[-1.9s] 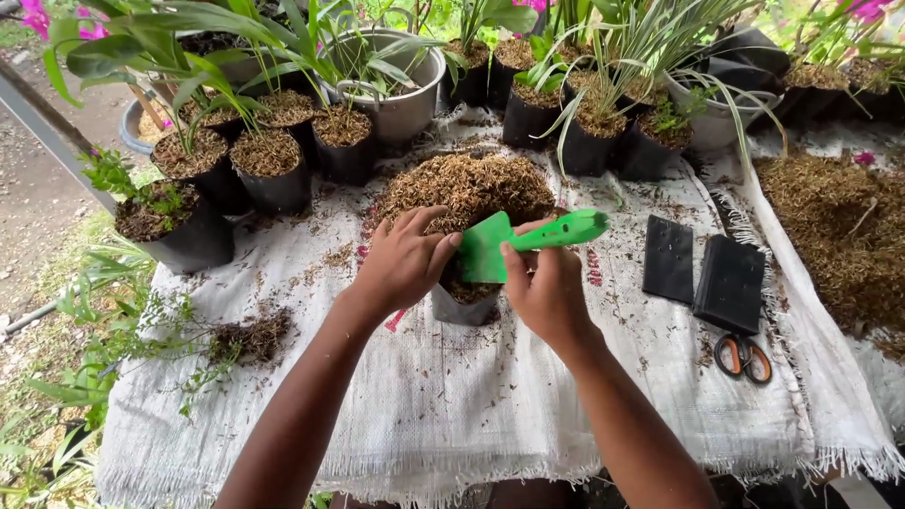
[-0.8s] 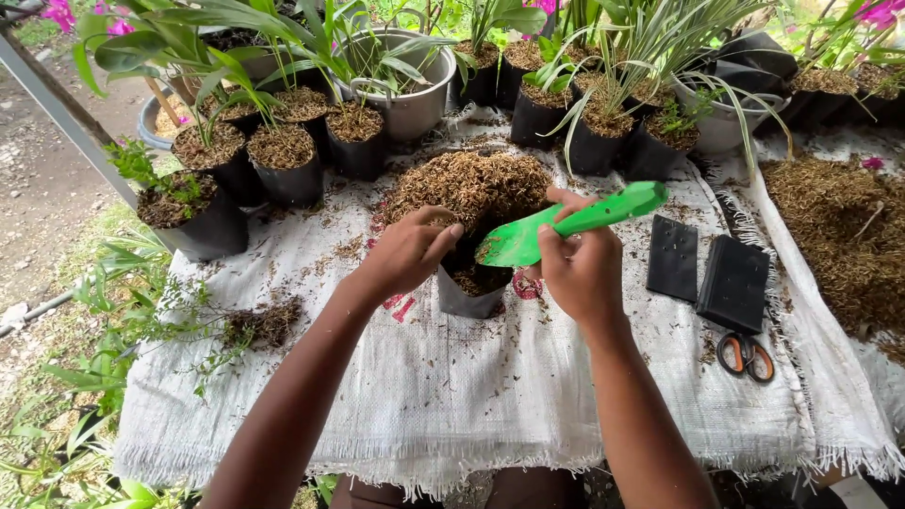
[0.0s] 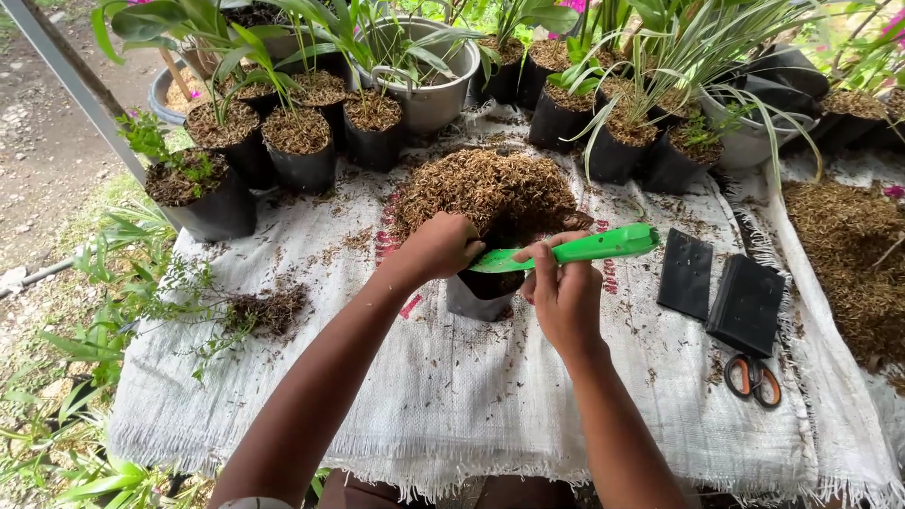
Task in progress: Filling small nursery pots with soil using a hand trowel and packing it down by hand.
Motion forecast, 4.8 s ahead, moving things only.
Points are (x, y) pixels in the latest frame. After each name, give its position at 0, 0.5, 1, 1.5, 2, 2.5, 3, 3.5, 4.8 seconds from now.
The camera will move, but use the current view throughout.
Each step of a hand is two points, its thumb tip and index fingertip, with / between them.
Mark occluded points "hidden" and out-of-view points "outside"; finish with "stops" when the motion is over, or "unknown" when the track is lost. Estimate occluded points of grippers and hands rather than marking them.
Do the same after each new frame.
green hand trowel: (563, 253) (550, 243) (548, 235) (595, 224) (540, 219) (558, 208) (561, 207) (592, 207) (603, 215)
left hand: (480, 249)/(478, 253) (480, 248)/(474, 255) (475, 248)/(476, 256) (462, 265)/(456, 217) (458, 276)/(462, 213) (451, 268)/(449, 224) (467, 265)/(453, 232) (463, 251)/(464, 243) (464, 262)/(470, 246)
right hand: (542, 245)/(545, 250) (530, 232)/(531, 238) (519, 229)/(529, 234) (589, 219)/(603, 215) (521, 222)/(539, 213) (533, 208)/(559, 198) (535, 209)/(557, 201) (572, 203)/(597, 196) (583, 212)/(607, 208)

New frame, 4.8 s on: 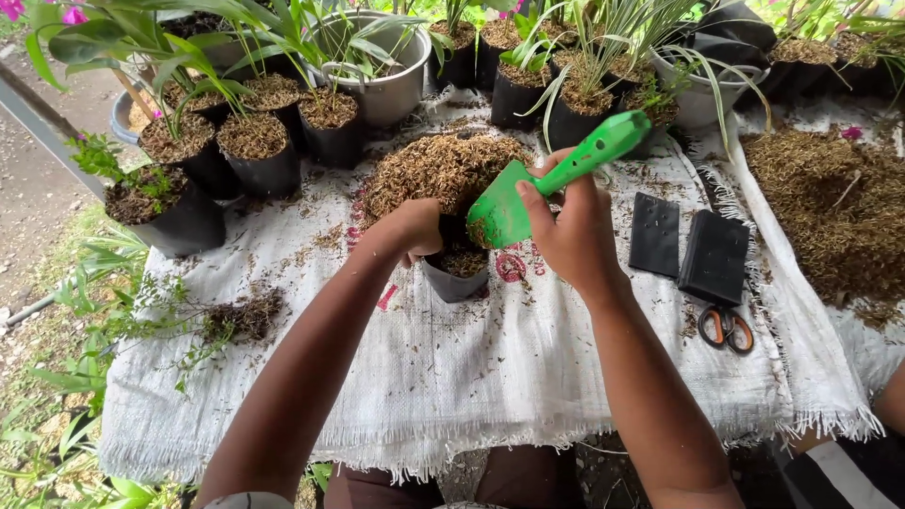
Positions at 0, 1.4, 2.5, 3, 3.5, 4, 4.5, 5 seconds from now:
green hand trowel: (547, 182) (491, 223) (495, 189) (492, 209) (503, 208) (504, 209) (647, 202) (548, 224)
small black nursery bag pot: (457, 269) (451, 282) (456, 272) (453, 274) (455, 273) (458, 276) (452, 276) (436, 277)
left hand: (435, 247)/(440, 232) (419, 246)/(432, 222) (447, 261)/(457, 222) (433, 226)/(445, 209) (432, 248)/(448, 213) (435, 243)/(438, 230) (430, 241)/(435, 236) (421, 252)/(425, 230)
right hand: (528, 182)/(550, 175) (477, 223)/(489, 213) (492, 203)/(492, 174) (484, 215)/(477, 194) (492, 210)/(494, 201) (492, 209)/(498, 211) (641, 191)/(653, 189) (544, 213)/(560, 216)

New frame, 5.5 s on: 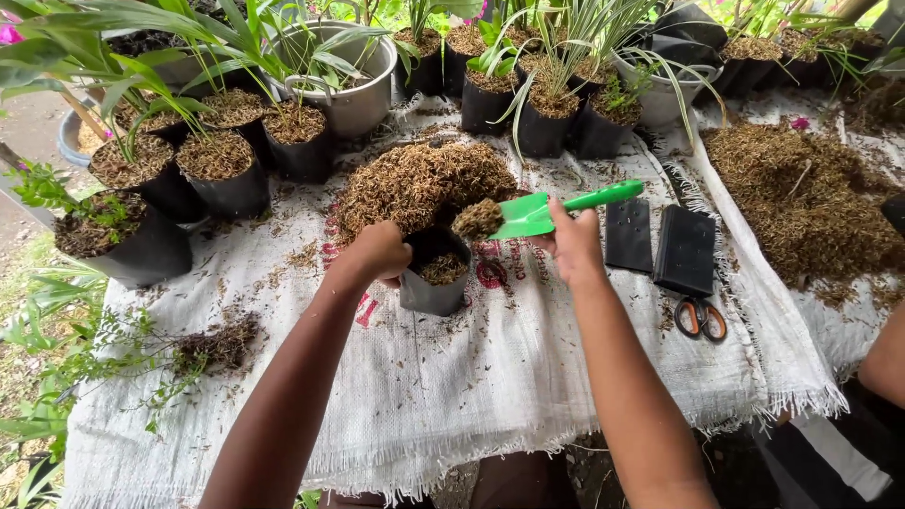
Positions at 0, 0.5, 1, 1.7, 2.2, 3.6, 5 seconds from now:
green hand trowel: (557, 209) (542, 187) (533, 199) (504, 227) (505, 234) (504, 219) (511, 221)
left hand: (408, 254)/(403, 261) (422, 250)/(415, 272) (431, 256)/(412, 235) (420, 250)/(425, 227) (425, 228)/(432, 222) (422, 249)/(423, 223) (432, 272)/(432, 208)
right hand: (553, 200)/(566, 208) (526, 187)/(542, 180) (524, 198)/(540, 184) (492, 227)/(506, 217) (496, 237)/(507, 228) (493, 219)/(506, 207) (498, 223)/(512, 209)

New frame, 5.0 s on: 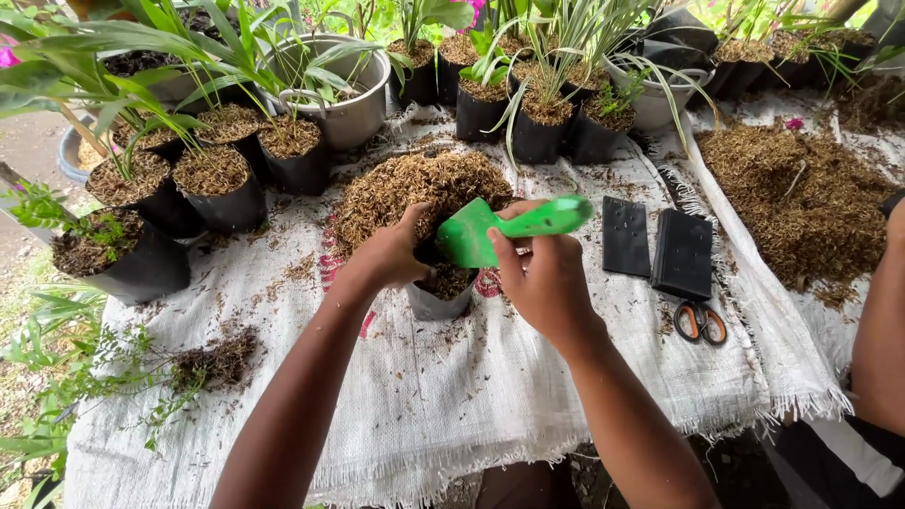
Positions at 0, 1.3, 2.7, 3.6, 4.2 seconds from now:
green hand trowel: (506, 229) (558, 224) (538, 215) (511, 259) (559, 269)
left hand: (430, 279)/(429, 216) (437, 233)/(444, 205) (417, 250)/(420, 228) (426, 251)/(433, 228) (427, 250)/(439, 222)
right hand: (493, 231)/(507, 217) (562, 217)/(572, 228) (532, 211)/(535, 212) (510, 267)/(511, 263) (554, 272)/(568, 265)

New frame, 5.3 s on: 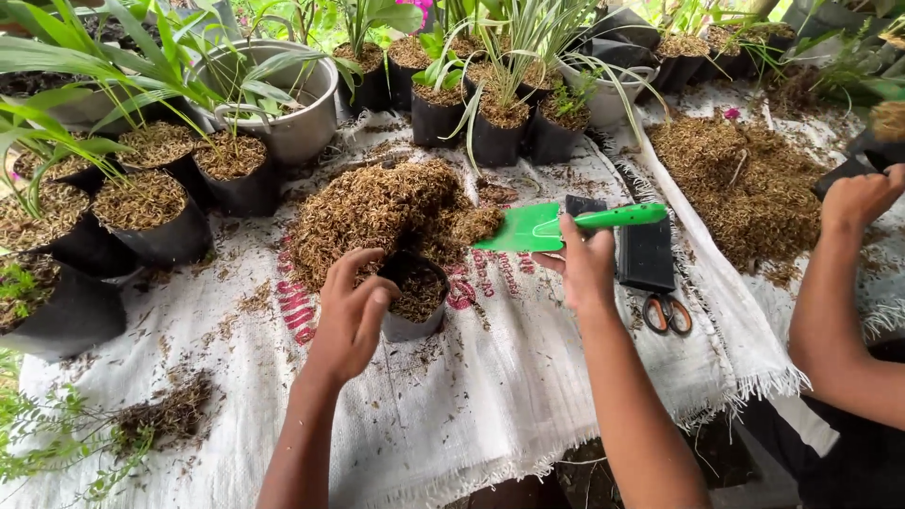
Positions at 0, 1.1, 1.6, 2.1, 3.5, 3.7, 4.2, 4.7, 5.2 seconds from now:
green hand trowel: (566, 225) (499, 245) (473, 251) (481, 249) (477, 243) (479, 245) (485, 245) (471, 244) (450, 243)
left hand: (379, 288)/(396, 297) (385, 275)/(384, 245) (396, 273)/(387, 241) (418, 276)/(404, 241) (386, 272)/(393, 257) (392, 274)/(393, 249) (397, 264)/(402, 243) (385, 297)/(390, 262) (377, 276)/(388, 245)
right hand: (570, 222)/(579, 226) (483, 244)/(501, 228) (459, 256)/(477, 237) (468, 251)/(481, 239) (468, 246)/(480, 231) (470, 246)/(484, 232) (472, 248)/(484, 230) (460, 245)/(475, 225) (442, 248)/(448, 230)

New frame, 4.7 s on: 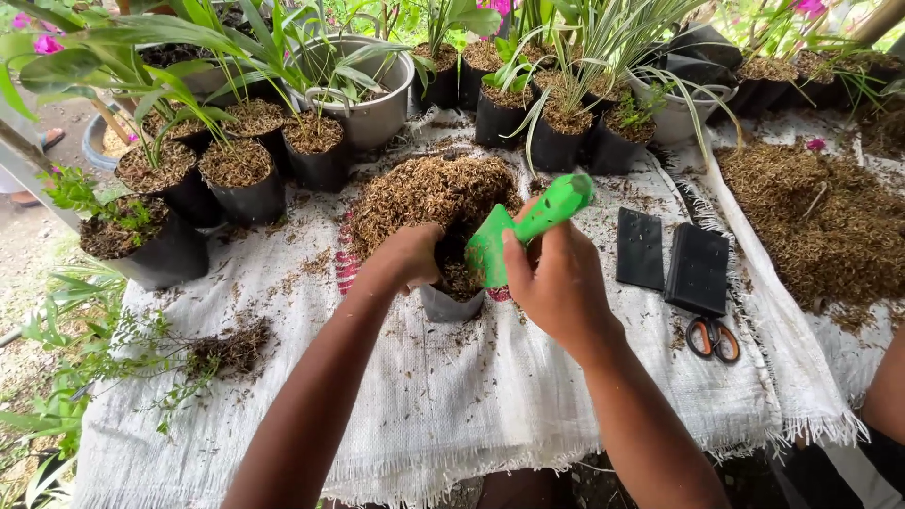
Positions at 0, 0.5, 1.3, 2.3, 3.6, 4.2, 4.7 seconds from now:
green hand trowel: (522, 232) (501, 230) (510, 229) (517, 230) (504, 233) (500, 239) (535, 225)
left hand: (432, 280)/(441, 249) (427, 260)/(440, 233) (452, 269)/(452, 237) (453, 259)/(451, 238) (429, 261)/(438, 248) (425, 271)/(427, 268) (429, 271)/(437, 239)
right hand: (511, 231)/(528, 215) (493, 233)/(502, 217) (503, 231)/(517, 221) (510, 231)/(521, 223) (498, 237)/(512, 228) (488, 241)/(502, 233) (527, 231)/(541, 218)

